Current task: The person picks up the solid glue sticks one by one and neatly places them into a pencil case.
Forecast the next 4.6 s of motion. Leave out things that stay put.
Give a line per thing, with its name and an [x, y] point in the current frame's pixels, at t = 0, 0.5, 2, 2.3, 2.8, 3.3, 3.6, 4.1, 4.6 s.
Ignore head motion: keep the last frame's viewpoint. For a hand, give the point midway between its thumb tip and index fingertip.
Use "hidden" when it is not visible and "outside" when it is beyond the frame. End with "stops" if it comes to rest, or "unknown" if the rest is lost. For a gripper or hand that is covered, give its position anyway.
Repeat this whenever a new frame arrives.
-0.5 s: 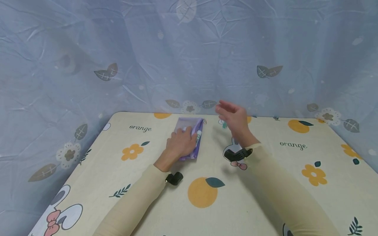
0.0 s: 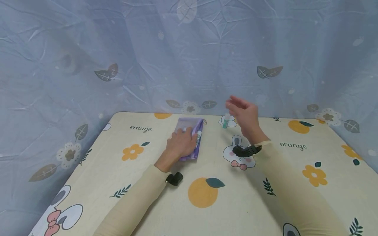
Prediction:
green glue stick with white end: [226, 121] [226, 121] [226, 121] [226, 121] [226, 121] [226, 120] [223, 122] [217, 123] [212, 124]
right hand: [228, 100] [236, 98] [228, 110] [226, 113] [225, 115] [225, 115] [224, 115] [219, 117] [214, 118]

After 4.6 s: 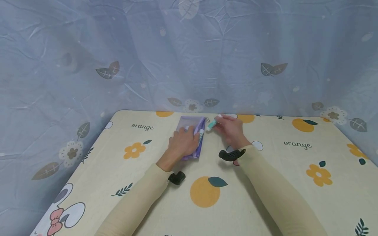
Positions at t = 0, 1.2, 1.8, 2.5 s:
green glue stick with white end: [214, 123] [206, 124] [203, 126] hidden
right hand: [217, 116] [210, 120] [203, 122] [201, 124]

